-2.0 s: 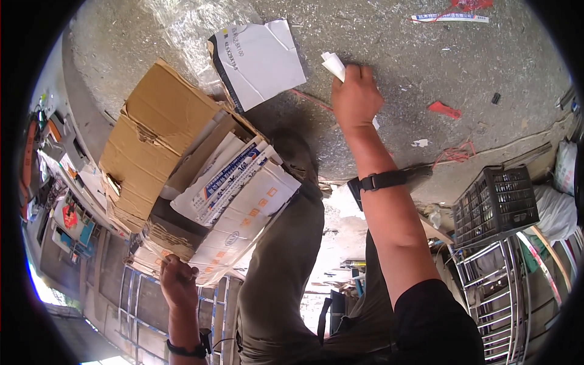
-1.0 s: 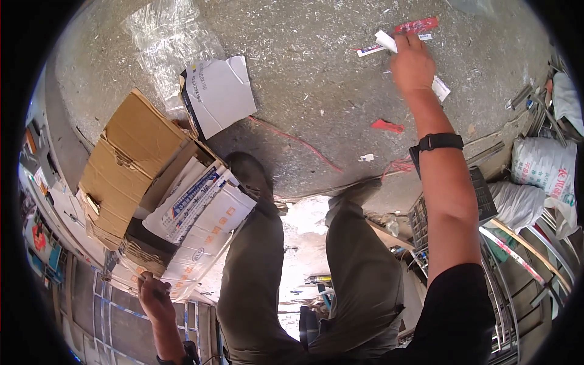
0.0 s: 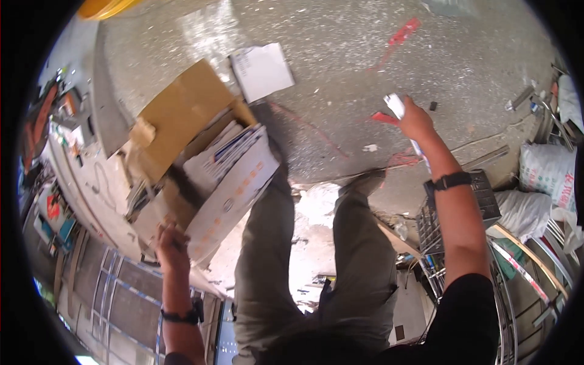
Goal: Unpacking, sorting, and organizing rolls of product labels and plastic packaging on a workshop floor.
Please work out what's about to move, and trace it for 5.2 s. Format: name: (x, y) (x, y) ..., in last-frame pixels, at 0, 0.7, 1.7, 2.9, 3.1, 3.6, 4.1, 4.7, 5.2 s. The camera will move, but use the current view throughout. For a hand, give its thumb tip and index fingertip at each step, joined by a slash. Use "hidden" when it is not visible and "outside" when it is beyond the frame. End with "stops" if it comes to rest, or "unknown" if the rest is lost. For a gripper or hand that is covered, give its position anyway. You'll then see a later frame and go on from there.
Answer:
open cardboard box: (203, 162) (185, 213) hidden hidden hidden hidden hidden hidden hidden
left hand: (169, 226)/(171, 222) outside unknown
right hand: (403, 117)/(405, 100) (209, 237)/(208, 224) unknown

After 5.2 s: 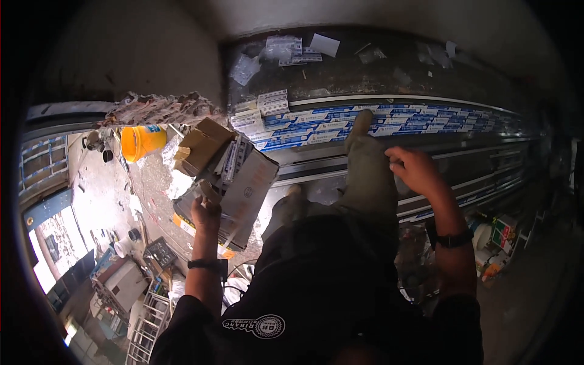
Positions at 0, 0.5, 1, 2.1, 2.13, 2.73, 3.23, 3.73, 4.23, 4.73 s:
open cardboard box: (224, 180) (228, 168) (277, 135) (308, 138) stops
printed label sheets with white backing: (284, 46) (284, 46) (284, 46) (283, 42) (285, 42) (284, 67) (300, 83) (335, 188) (336, 182) (339, 203)
clear plastic film: hidden hidden hidden (258, 40) (259, 40) (262, 70) (255, 39) (240, 87) stops
blue and white printed label sheet: (301, 59) (301, 59) (301, 59) (301, 59) (301, 59) (301, 59) (301, 59) (301, 59) (290, 64) (324, 42)
plain white paper sheet: (324, 45) (324, 45) (324, 45) (324, 45) (324, 45) (324, 45) (324, 45) (324, 45) (324, 45) (339, 29)
left hand: (201, 194)/(205, 197) (205, 188)/(209, 189) (252, 164)/(260, 164) (354, 141)/(360, 140) (351, 135)/(357, 135) (280, 50)/(280, 64) (303, 78)/(294, 93) (350, 165)/(344, 182) (345, 146)/(345, 146) (358, 164)/(354, 166)
right hand: (395, 165)/(392, 152) (406, 60)/(399, 55) (353, 5)/(343, 3) (272, 40)/(269, 24) (272, 40)/(270, 24) (277, 46)/(283, 50) (268, 21)/(272, 23) (274, 39)/(271, 32) (286, 63)/(274, 46) (301, 39)/(299, 40)

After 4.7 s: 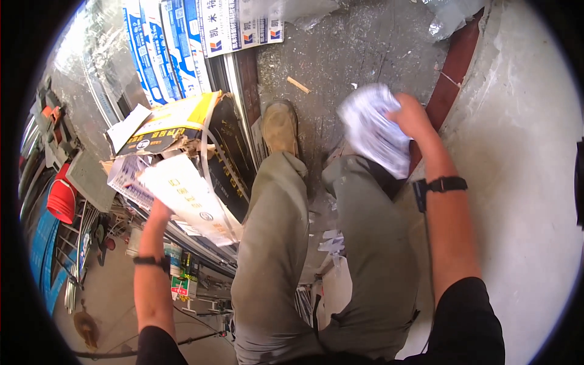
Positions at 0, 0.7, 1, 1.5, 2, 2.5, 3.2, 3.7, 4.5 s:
printed label sheets with white backing: (130, 178) (141, 169) (148, 161) (125, 177) (125, 177) (125, 177) hidden hidden hidden
clear plastic film: outside outside outside outside outside (308, 8) (427, 56) stops
blue and white printed label sheet: (376, 128) (378, 121) (315, 108) (283, 76) (277, 147) (156, 217) (178, 186) (156, 188) (154, 189)
plain white paper sheet: (388, 155) (345, 96) (257, 77) (248, 28) (393, 166) hidden hidden hidden hidden
crinkled clear plastic wrap: (452, 16) (452, 16) (452, 16) (452, 16) (452, 16) (452, 16) (452, 16) outside (347, 35)
left hand: (178, 192)/(177, 179) (175, 154)/(171, 142) (146, 179)/(142, 169) (242, 78)/(253, 48) (194, 141)/(210, 112) (160, 230)/(153, 227) (219, 170)/(219, 164) (156, 208)/(151, 205) (347, 34)/(346, 39)
right hand: (391, 114)/(392, 108) (402, 103)/(400, 81) (362, 75)/(355, 48) (310, 69)/(287, 45) (307, 16)/outside outside (424, 14)/outside outside (418, 40)/(408, 28)

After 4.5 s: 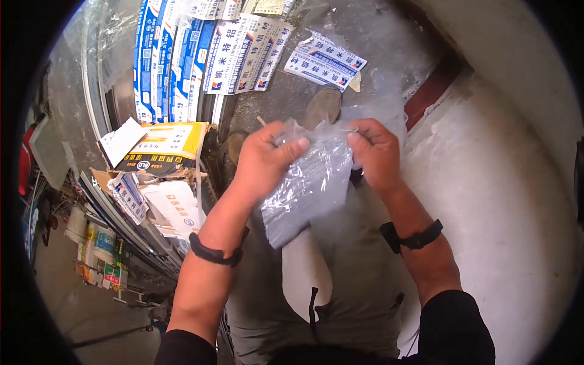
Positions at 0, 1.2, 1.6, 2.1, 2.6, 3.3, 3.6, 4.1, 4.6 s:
clear plastic film: (379, 109) (354, 121) (256, 93) (206, 131) (263, 86) (101, 36) (111, 28) hidden (67, 81)
crinkled clear plastic wrap: (308, 182) (300, 140) (279, 173) (209, 211) (253, 186) (116, 63) (121, 66) (52, 119) (66, 104)
small torn printed label sheet: (325, 61) (325, 61) (325, 61) (325, 61) (323, 59) (320, 57) (318, 67) (265, 81) (260, 95)
large curled printed label sheet: (246, 55) (246, 55) (246, 55) (246, 55) (246, 55) (246, 55) (246, 55) (246, 55) (219, 78)
printed wrapper with brown paper: (214, 8) (214, 8) (214, 8) (214, 8) (214, 8) (214, 8) (214, 8) (214, 8) outside
translucent plastic sheet: (370, 32) (370, 32) (370, 32) (370, 26) (221, 9) (91, 30) (104, 26) hidden hidden
left hand: (306, 143)/(304, 136) (301, 148)/(300, 135) (245, 135)/(241, 118) (165, 168)/(163, 150) (224, 129)/(224, 98) (95, 36)/(69, 55) (110, 27)/(99, 31) unknown
right hand: (349, 141)/(346, 130) (302, 142)/(293, 129) (269, 159)/(257, 119) (367, 52)/(390, 23) (304, 74)/(315, 50) (310, 71)/(322, 32) (327, 62)/(328, 38) (276, 66)/(275, 46) (253, 68)/(258, 48)

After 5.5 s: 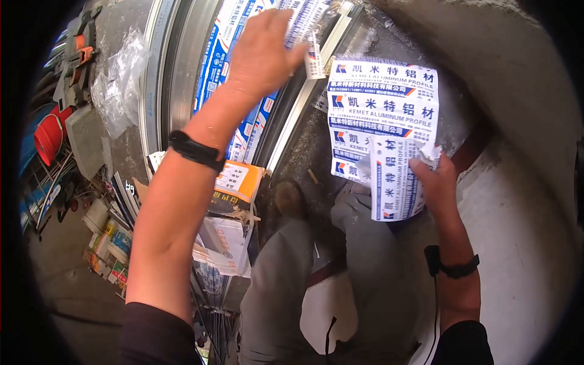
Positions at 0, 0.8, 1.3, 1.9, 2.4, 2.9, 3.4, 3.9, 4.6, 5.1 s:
small torn printed label sheet: (399, 178) (387, 189) (383, 177) (387, 188) (380, 172) outside (282, 17) outside (263, 282) (221, 256)
large curled printed label sheet: (381, 105) (383, 138) (383, 120) (390, 140) (346, 140) (205, 5) (249, 28) (252, 11) (140, 202) (140, 194)
printed wrapper with brown paper: (306, 27) (282, 18) (266, 11) (297, 20) (298, 18) (270, 20) (234, 27) (187, 41) (140, 278) (128, 277)
left hand: (303, 43)/(284, 9) (254, 35)/(249, 32) (237, 38)/(233, 36) (255, 40)/(255, 37) (263, 42)/(263, 40) (280, 39)/(274, 26) (262, 52)/(266, 49) (233, 50)/(232, 48) (167, 244)/(176, 207) (199, 265)/(190, 245)
right hand: (413, 164)/(411, 152) (400, 174)/(400, 163) (403, 163)/(402, 150) (403, 173)/(409, 155) (399, 142)/(395, 101) outside (282, 1)/(294, 3) outside (202, 209)/(192, 183) (151, 213)/(141, 180)

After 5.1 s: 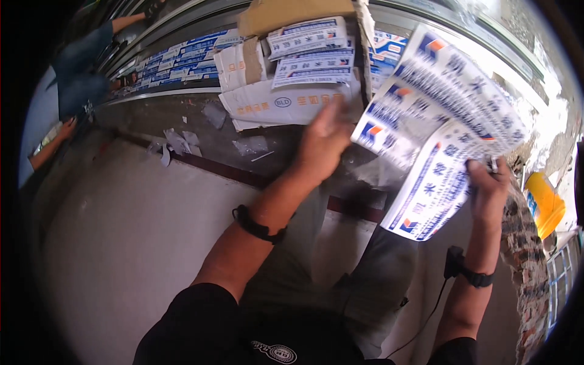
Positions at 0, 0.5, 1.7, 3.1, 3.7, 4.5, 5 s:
open cardboard box: (297, 68) (296, 72) (278, 84) (306, 84) (305, 73) (301, 64) (301, 64)
small torn printed label sheet: (433, 182) (343, 90) (302, 93) (305, 87) hidden hidden hidden
large curled printed label sheet: (447, 96) (296, 57) (296, 42) (303, 37) (298, 27) hidden hidden
printed wrapper with brown paper: (406, 84) (353, 6) (342, 34) (329, 54) (333, 52) (301, 46) (287, 44)
thin clear plastic strip: hidden hidden hidden hidden hidden (415, 151) (393, 132)
left hand: (352, 125)/(343, 93) (301, 109)/(289, 75) (268, 125)/(266, 125) (290, 70)/(295, 67) (308, 83)/(310, 58) (296, 77)/(292, 64) (290, 77)/(295, 67)
right hand: (473, 163)/(476, 141) (363, 74)/(354, 65) (308, 62)/(315, 58) (320, 75)/(325, 64) (314, 111)/(305, 99) (437, 156)/(441, 159) (434, 145)/(441, 155)

